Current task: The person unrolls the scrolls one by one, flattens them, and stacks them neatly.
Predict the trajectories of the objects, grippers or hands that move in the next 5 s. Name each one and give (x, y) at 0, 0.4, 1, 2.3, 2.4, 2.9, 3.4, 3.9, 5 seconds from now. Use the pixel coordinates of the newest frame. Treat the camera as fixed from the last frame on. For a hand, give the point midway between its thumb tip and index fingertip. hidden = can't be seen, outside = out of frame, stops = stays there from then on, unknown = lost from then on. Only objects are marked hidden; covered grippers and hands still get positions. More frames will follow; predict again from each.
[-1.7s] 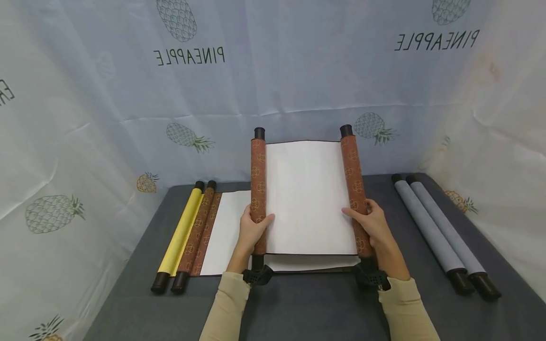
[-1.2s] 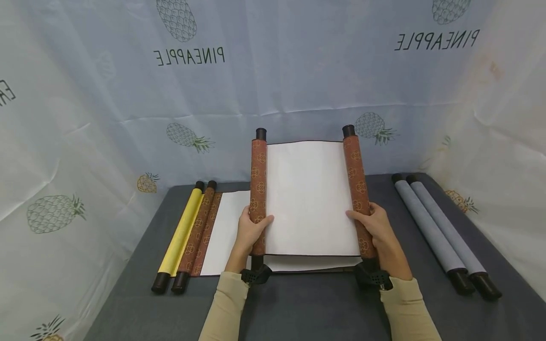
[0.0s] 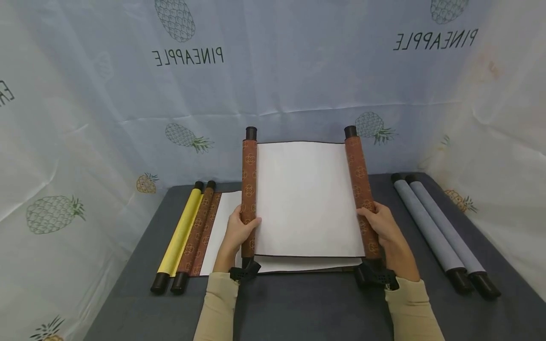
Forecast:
left hand: (253, 212) (253, 210) (249, 209) (246, 206) (246, 207) (240, 209) (241, 211) (241, 212) (231, 209)
right hand: (361, 207) (364, 207) (370, 206) (373, 206) (374, 207) (382, 205) (386, 204) (385, 206) (390, 206)

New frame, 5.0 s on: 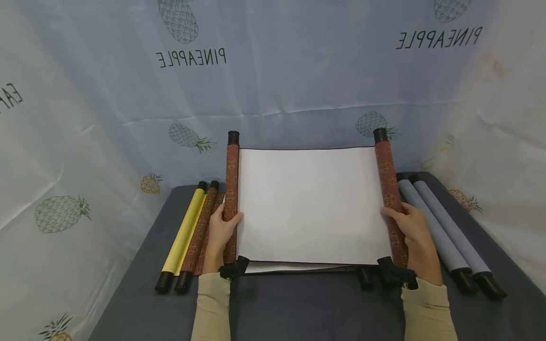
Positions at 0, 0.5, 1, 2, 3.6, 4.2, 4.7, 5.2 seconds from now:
reddish-brown patterned scroll: (311, 205) (308, 204) (311, 208) (313, 207) (309, 211) (309, 211) (306, 212) (304, 217)
left hand: (234, 209) (226, 206) (230, 207) (226, 209) (213, 209) (215, 212) stops
right hand: (393, 206) (398, 202) (399, 207) (411, 205) (409, 202) (406, 208) (409, 207) (403, 211)

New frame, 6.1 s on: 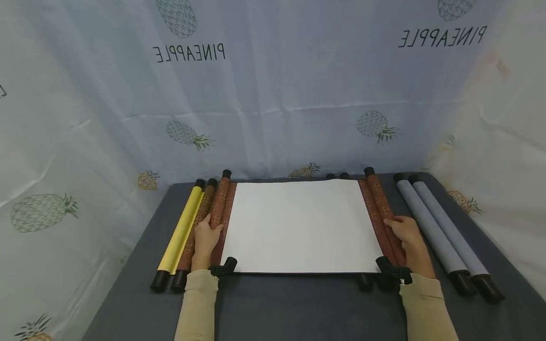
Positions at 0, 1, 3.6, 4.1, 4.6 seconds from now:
blue-gray scroll: (441, 228) (441, 228) (441, 228) (429, 220) (416, 212)
left hand: (212, 221) (213, 223) (275, 251) (273, 243) (278, 238)
right hand: (396, 221) (393, 222) (464, 249) unknown

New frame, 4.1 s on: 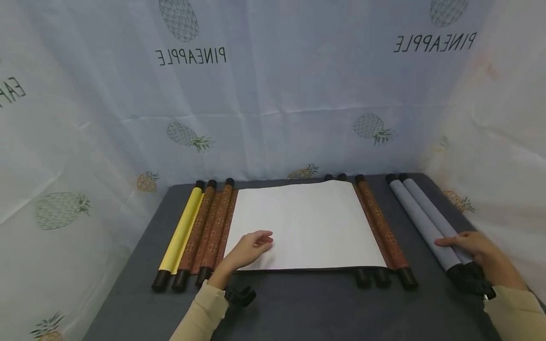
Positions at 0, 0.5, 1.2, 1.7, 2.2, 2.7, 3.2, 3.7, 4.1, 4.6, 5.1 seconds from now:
blue-gray scroll: (423, 217) (411, 209) (341, 195) (304, 190) (300, 191) (298, 193) (296, 194) (299, 194) stops
left hand: (272, 242) (278, 237) (296, 224) (304, 216) (295, 216) (288, 211) (291, 210) (290, 216) (294, 217) (289, 217) (282, 214)

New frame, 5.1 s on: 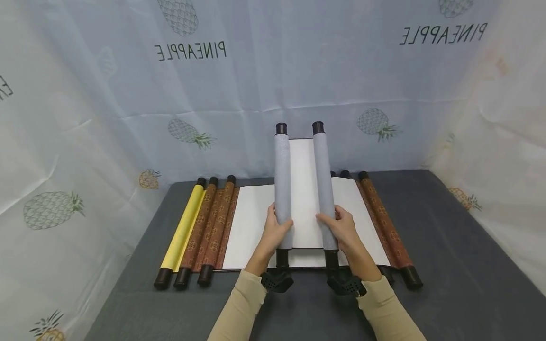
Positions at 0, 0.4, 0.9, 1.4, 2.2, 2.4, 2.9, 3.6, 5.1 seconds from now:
right hand: (323, 212) (324, 213) (329, 213) (333, 212) (335, 211) (333, 210) (337, 209) (344, 209) (343, 210)

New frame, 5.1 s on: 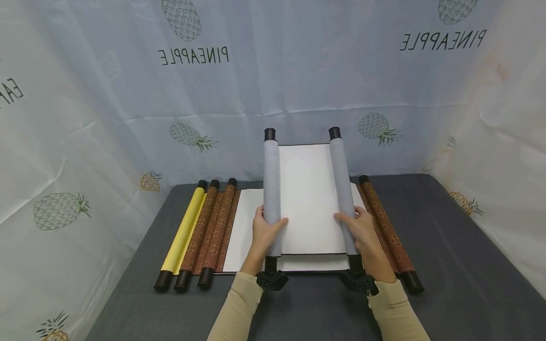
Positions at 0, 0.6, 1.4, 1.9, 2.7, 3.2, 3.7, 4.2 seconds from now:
left hand: (277, 212) (274, 211) (265, 210) (270, 210) (265, 210) stops
right hand: (344, 213) (349, 212) (350, 209) (352, 209) (358, 212) (360, 211) (364, 211) (364, 210)

